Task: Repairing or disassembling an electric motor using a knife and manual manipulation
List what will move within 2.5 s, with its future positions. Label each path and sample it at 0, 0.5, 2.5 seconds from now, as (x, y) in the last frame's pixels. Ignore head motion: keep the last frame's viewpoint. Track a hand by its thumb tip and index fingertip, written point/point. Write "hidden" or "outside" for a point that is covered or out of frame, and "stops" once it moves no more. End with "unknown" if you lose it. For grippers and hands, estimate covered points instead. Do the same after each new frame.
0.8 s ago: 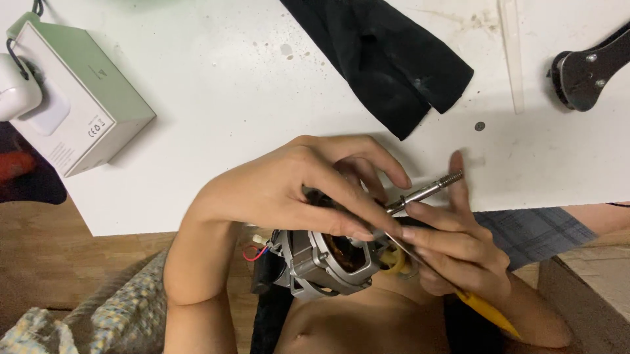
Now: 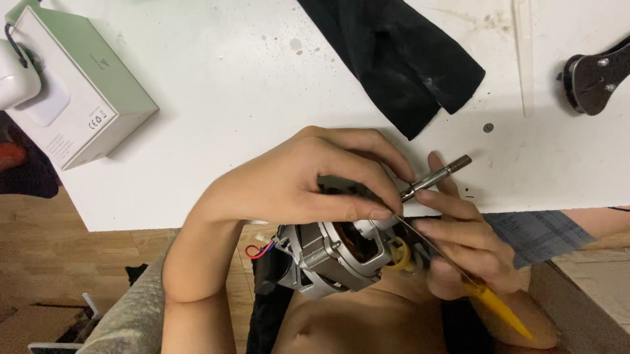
electric motor with metal shaft: (338, 241) (336, 241) (325, 250)
yellow-handled knife: (465, 277) (485, 271) (553, 145)
left hand: (385, 216)/(400, 213) (386, 216)/(399, 211) (357, 309)/(342, 211)
right hand: (446, 267)/(434, 252) (465, 255)/(442, 248) (550, 108)/(539, 88)

